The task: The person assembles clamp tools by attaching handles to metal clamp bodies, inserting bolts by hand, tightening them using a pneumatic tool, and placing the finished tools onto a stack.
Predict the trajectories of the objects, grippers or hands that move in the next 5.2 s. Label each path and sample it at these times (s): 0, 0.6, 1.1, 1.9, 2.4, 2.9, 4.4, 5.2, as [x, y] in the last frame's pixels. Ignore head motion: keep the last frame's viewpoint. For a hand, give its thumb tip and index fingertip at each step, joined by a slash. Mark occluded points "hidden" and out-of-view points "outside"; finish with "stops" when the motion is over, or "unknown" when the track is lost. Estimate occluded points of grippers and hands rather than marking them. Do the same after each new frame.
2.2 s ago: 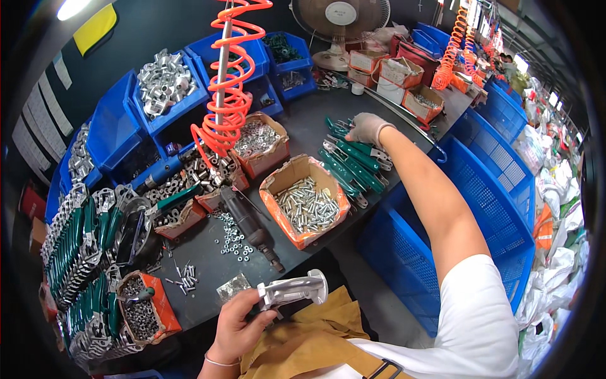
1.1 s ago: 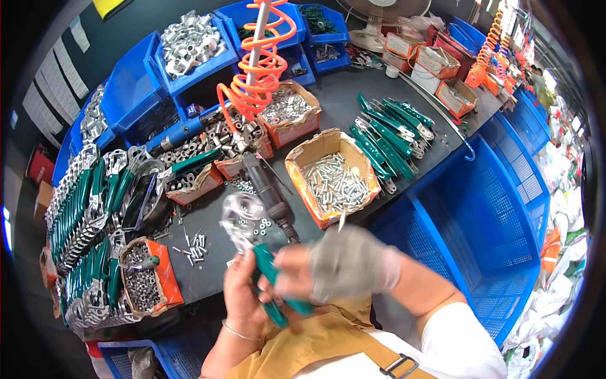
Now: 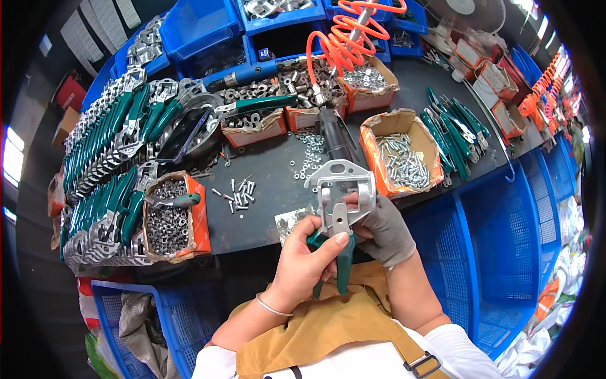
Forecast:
metal clamp body with green grip: [336, 210] [354, 227] [328, 249] [236, 243] [252, 232] [223, 252] [313, 252] [282, 219]
green clamp handle: [345, 256] [354, 275] [328, 305] [266, 278] [275, 261] [265, 290] [311, 307] [295, 275]
black pneumatic driver: [336, 139] [336, 139] [336, 139] [336, 139] [336, 139] [336, 139] [336, 139] [421, 224]
orange coiled air hose: [350, 40] [350, 40] [350, 40] [350, 40] [350, 40] [350, 40] [350, 40] [510, 12]
left hand: [343, 232]/[335, 231] [352, 253]/[349, 241] [310, 264]/[343, 270] [251, 260]/[251, 257] [258, 252]/[260, 251] [223, 271]/[245, 237] [296, 266]/[339, 264] [296, 252]/[285, 228]
right hand: [354, 210]/[345, 200] [368, 235]/[364, 218] [358, 257]/[360, 241] [278, 303]/[278, 298] [280, 286]/[280, 289] [418, 160]/[420, 161] [337, 253]/[334, 249] [448, 243]/[439, 101]

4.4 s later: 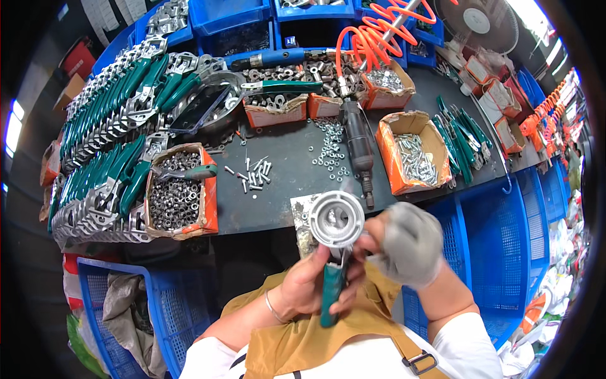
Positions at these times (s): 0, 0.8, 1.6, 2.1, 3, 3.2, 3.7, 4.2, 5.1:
metal clamp body with green grip: [337, 232] [304, 199] [329, 215] [333, 217] [274, 190] [267, 191] [295, 198] [307, 203] [317, 214]
green clamp handle: [331, 289] [314, 256] [333, 275] [339, 279] [318, 240] [296, 253] [294, 266] [300, 274] [307, 280]
black pneumatic driver: [358, 147] [459, 188] [442, 266] [431, 264] [362, 108] [351, 129] stops
orange coiled air hose: [383, 36] [521, 36] [557, 111] [558, 135] [412, 26] [396, 38] stops
left hand: [320, 245]/[361, 247] [317, 233]/[306, 209] [342, 251]/[331, 230] [346, 256]/[337, 236] [279, 214]/[293, 191] [273, 217]/[292, 192] [270, 209]/[324, 197] [288, 218]/[340, 218] [296, 222]/[350, 217]
right hand: [365, 233]/[363, 227] [488, 202]/[475, 98] [425, 296]/[506, 214] [399, 277]/[466, 188] [354, 113]/[367, 105] [331, 147]/[342, 132] [318, 219]/[318, 208] [341, 238]/[332, 224] [342, 239]/[341, 228]

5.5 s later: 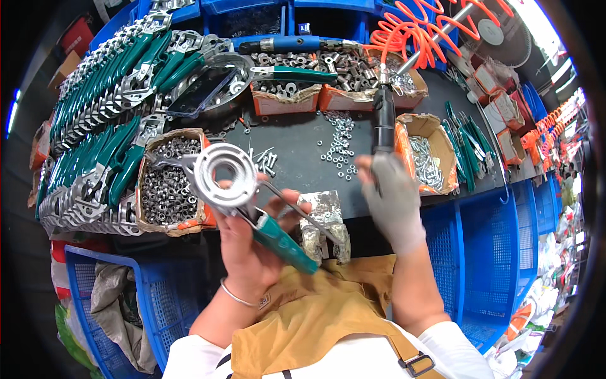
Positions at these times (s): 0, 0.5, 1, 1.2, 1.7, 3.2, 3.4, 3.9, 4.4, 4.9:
metal clamp body with green grip: [233, 189] [264, 210] [269, 210] [243, 195] [287, 195] [283, 200] [274, 194] [252, 195] [127, 240] [53, 168]
green clamp handle: [281, 243] [295, 257] [299, 259] [279, 258] [311, 256] [328, 251] [325, 248] [278, 269] [168, 211] hidden
black pneumatic driver: [383, 128] [383, 128] [383, 128] [377, 121] [446, 162] [410, 153] [396, 142] [355, 97] [362, 141] [362, 141]
orange coiled air hose: [417, 38] [417, 38] [417, 38] [415, 42] [488, 39] [532, 137] [494, 81] [390, 11] [419, 26] [419, 26]
left hand: [232, 220]/[258, 181] [241, 230]/[277, 194] [254, 230]/[272, 194] [221, 217]/[273, 190] [313, 243]/[295, 211] [292, 241]/[291, 206] [283, 237]/[287, 200] [253, 239]/[291, 218] [118, 250]/[107, 217] [47, 181]/[41, 175]
right hand: [356, 181]/[358, 176] [357, 149]/[356, 145] [354, 148]/[358, 142] [369, 138]/[386, 116] [456, 143]/[458, 100] [369, 152]/[394, 124] [359, 146]/[378, 121] [341, 148]/[352, 125] [356, 269]/[350, 263] [301, 242]/[300, 229]

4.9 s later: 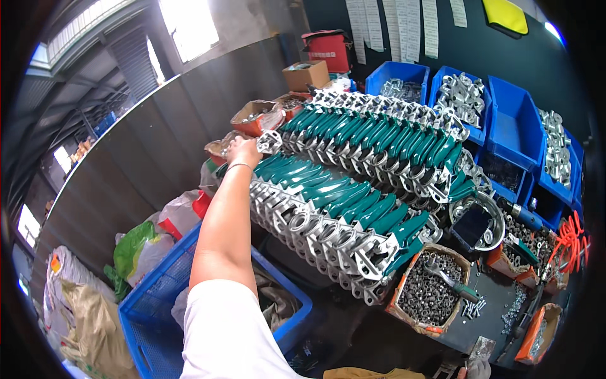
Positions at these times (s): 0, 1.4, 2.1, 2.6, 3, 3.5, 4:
metal clamp body with green grip: [263, 144] [271, 133] hidden hidden hidden hidden hidden
metal clamp body with green grip: hidden hidden hidden hidden hidden [473, 339] [518, 344]
green clamp handle: hidden hidden hidden hidden hidden [533, 344] [504, 373]
left hand: [260, 153]/[254, 141] [265, 302]/[264, 303] [227, 316]/[229, 313] [318, 294]/[328, 279] [328, 293]/[331, 269] [465, 355]/[466, 336] [510, 355]/[507, 357]

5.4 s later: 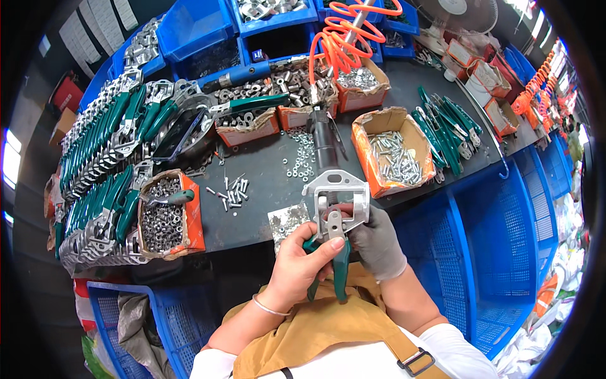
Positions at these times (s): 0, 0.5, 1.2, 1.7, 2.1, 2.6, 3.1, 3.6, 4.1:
metal clamp body with green grip: [333, 210] [306, 246] [224, 239] [237, 254] [228, 229] [293, 227] [279, 233] [287, 235] [287, 241]
green clamp handle: [340, 261] [319, 304] [256, 276] [265, 287] [266, 281] [300, 292] [287, 297] [299, 295] [283, 306]
left hand: [340, 238]/[333, 237] [287, 262]/[327, 265] [235, 258]/[237, 256] [246, 275]/[240, 260] [228, 258]/[254, 231] [278, 239]/[322, 250] [268, 245]/[313, 247] [263, 248]/[318, 247] [273, 251]/[309, 274]
right hand: [342, 224]/[332, 207] [336, 261]/[334, 242] [262, 294]/[261, 288] [268, 296]/[268, 288] [394, 150]/[398, 147] [320, 251]/[312, 236] [318, 252]/[327, 228] [317, 233]/[312, 247] [317, 253]/[319, 249]

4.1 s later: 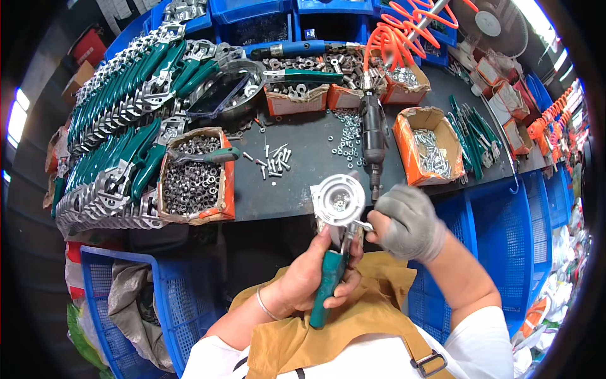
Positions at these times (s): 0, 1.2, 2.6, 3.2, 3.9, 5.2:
black pneumatic driver: [374, 139] [374, 139] [471, 211] [481, 237] [411, 129] [373, 132]
metal clamp body with green grip: [341, 213] [341, 203] [344, 199] [343, 200] [305, 181] [318, 217]
green clamp handle: [328, 282] [336, 261] [340, 264] [348, 263] [331, 237] [330, 258]
orange coiled air hose: [402, 36] [402, 36] [564, 95] [554, 101] [501, 76] [397, 28]
left hand: [325, 223]/[358, 250] [320, 216]/[337, 213] [349, 234]/[340, 213] [359, 233]/[347, 223] [321, 215]/[311, 186] [311, 225]/[317, 188]
right hand: [372, 227]/[378, 222] [342, 224]/[341, 198] [469, 248]/[513, 139] [474, 269]/[527, 176] [381, 129]/[394, 108] [335, 206]/[342, 220]

